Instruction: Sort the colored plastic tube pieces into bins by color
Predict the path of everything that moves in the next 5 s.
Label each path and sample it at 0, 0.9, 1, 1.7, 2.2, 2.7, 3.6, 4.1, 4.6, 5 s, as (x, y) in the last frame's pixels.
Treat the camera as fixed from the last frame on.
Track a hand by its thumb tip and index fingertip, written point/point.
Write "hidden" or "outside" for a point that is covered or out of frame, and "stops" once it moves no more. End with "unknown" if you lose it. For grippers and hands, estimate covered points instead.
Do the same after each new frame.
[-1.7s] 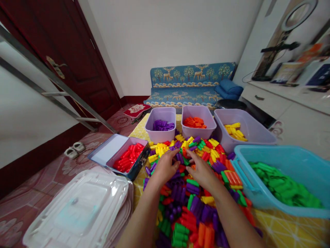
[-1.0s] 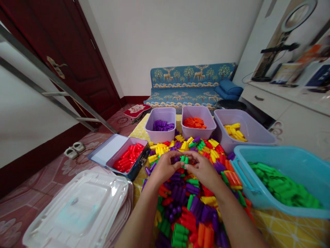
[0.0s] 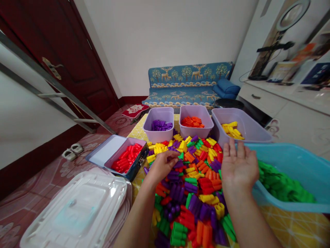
green tube piece: (181, 156) (179, 157) (179, 157) (182, 157) (276, 158) hidden hidden hidden hidden hidden
orange tube piece: hidden hidden hidden hidden hidden hidden (197, 180) (202, 165) (189, 161) (185, 156)
left hand: (177, 160)/(180, 156) (175, 163)/(182, 152) (176, 163)/(181, 152) (183, 154)/(180, 152) (196, 170)/(199, 163) (184, 171)/(190, 165) (180, 154)/(180, 156) (183, 160)/(185, 159) (186, 162)/(186, 157) (186, 157)/(183, 154)
right hand: (250, 148)/(243, 140) (186, 169)/(180, 151) (186, 169)/(180, 151) (182, 159)/(186, 155) (267, 150)/(252, 144) (232, 141)/(223, 142) (196, 173)/(193, 172) (204, 164)/(200, 159) (195, 161)/(191, 155) (186, 160)/(185, 153)

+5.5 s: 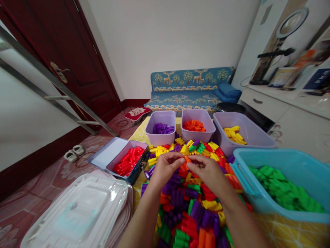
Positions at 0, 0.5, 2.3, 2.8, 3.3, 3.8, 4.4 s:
orange tube piece: (187, 160) (188, 172) hidden hidden hidden hidden hidden
yellow tube piece: hidden hidden hidden (192, 162) (182, 165) (183, 174) (185, 178)
left hand: (187, 161)/(186, 159) (183, 159)/(183, 158) (196, 167)/(189, 144) (192, 173)/(196, 154) (177, 170)/(182, 154) (179, 165)/(181, 159) (179, 166)/(182, 158)
right hand: (187, 163)/(185, 158) (191, 171)/(186, 168) unknown

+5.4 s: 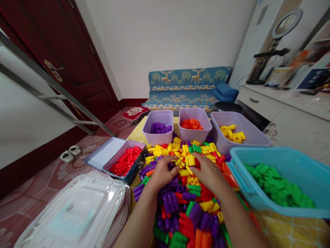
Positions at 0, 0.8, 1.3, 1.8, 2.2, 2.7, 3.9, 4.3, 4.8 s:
yellow tube piece: (190, 161) (181, 160) (189, 167) (188, 181) (181, 179) (173, 179) hidden hidden hidden
red tube piece: hidden hidden hidden hidden hidden hidden (184, 169) (171, 174) (179, 163)
left hand: (177, 168)/(179, 159) (178, 166)/(177, 154) (176, 163)/(178, 165) (176, 162)/(178, 166) (172, 158)/(174, 161) (171, 158)/(173, 160) (168, 155)/(174, 156) (167, 155)/(172, 156) (172, 160)/(176, 158)
right hand: (192, 165)/(192, 153) (183, 164)/(182, 159) (193, 167)/(189, 161) (195, 169)/(192, 159) (184, 188)/(179, 169) (179, 175)/(173, 171) (180, 175)/(179, 158) (175, 172)/(171, 160) (180, 161)/(182, 159)

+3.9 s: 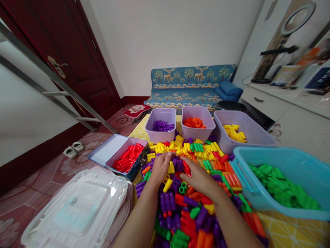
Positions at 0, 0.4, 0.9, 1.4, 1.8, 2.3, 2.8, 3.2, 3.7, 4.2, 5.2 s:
red tube piece: (186, 167) (174, 172) (182, 161) (144, 145) hidden hidden hidden hidden hidden hidden hidden
purple tube piece: hidden hidden hidden (175, 164) (175, 164) (175, 162) (180, 159) (176, 160) (176, 160) (174, 157) (180, 159)
left hand: (171, 153)/(177, 154) (170, 153)/(175, 154) (175, 158)/(178, 156) (143, 147)/(142, 142) (154, 148)/(152, 144) (179, 169)/(177, 153) (181, 165)/(180, 148) (181, 164)/(180, 149) (183, 165)/(181, 154) (179, 159)/(177, 154) (183, 162)/(182, 156)
right hand: (182, 173)/(181, 157) (177, 170)/(174, 158) (183, 159)/(185, 157) (187, 158)/(186, 154) (188, 163)/(186, 155) (182, 174)/(177, 156) (185, 168)/(183, 152) (187, 169)/(182, 157) (186, 165)/(183, 156) (183, 171)/(181, 158) (186, 160)/(185, 156)

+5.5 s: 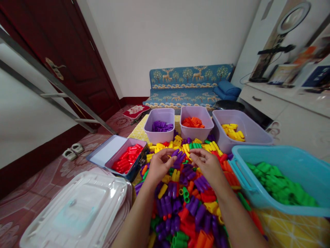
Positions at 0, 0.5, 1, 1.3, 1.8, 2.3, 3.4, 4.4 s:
purple tube piece: hidden (175, 164) (179, 162) (176, 159) (171, 155) (175, 157) hidden hidden
left hand: (177, 157)/(176, 153) (173, 146)/(170, 134) (178, 164)/(180, 156) (173, 154)/(176, 157) (173, 156)/(172, 150) (175, 159)/(175, 154) (179, 164)/(185, 160) (175, 157)/(181, 150)
right hand: (190, 154)/(189, 153) (190, 157)/(189, 153) (182, 170)/(178, 158) (184, 160)/(183, 167) (187, 163)/(184, 160) (184, 164)/(183, 168) (189, 161)/(188, 160) (190, 159)/(189, 158)

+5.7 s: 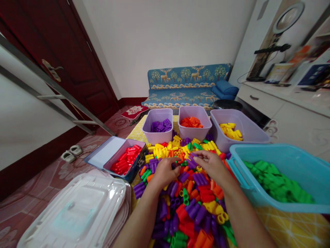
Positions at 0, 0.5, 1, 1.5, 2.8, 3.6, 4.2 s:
purple tube piece: (200, 179) (194, 177) (177, 161) (179, 159) (190, 151) hidden hidden
left hand: (180, 168)/(183, 162) (187, 172)/(185, 166) (183, 169)/(183, 160) (180, 162)/(180, 166) (185, 177)/(185, 169) (179, 166)/(180, 167) (180, 167)/(181, 166)
right hand: (194, 158)/(192, 155) (205, 182)/(197, 171) (182, 165)/(180, 156) (180, 163)/(179, 156) (190, 154)/(191, 151) (189, 175)/(189, 166) (191, 175)/(190, 160)

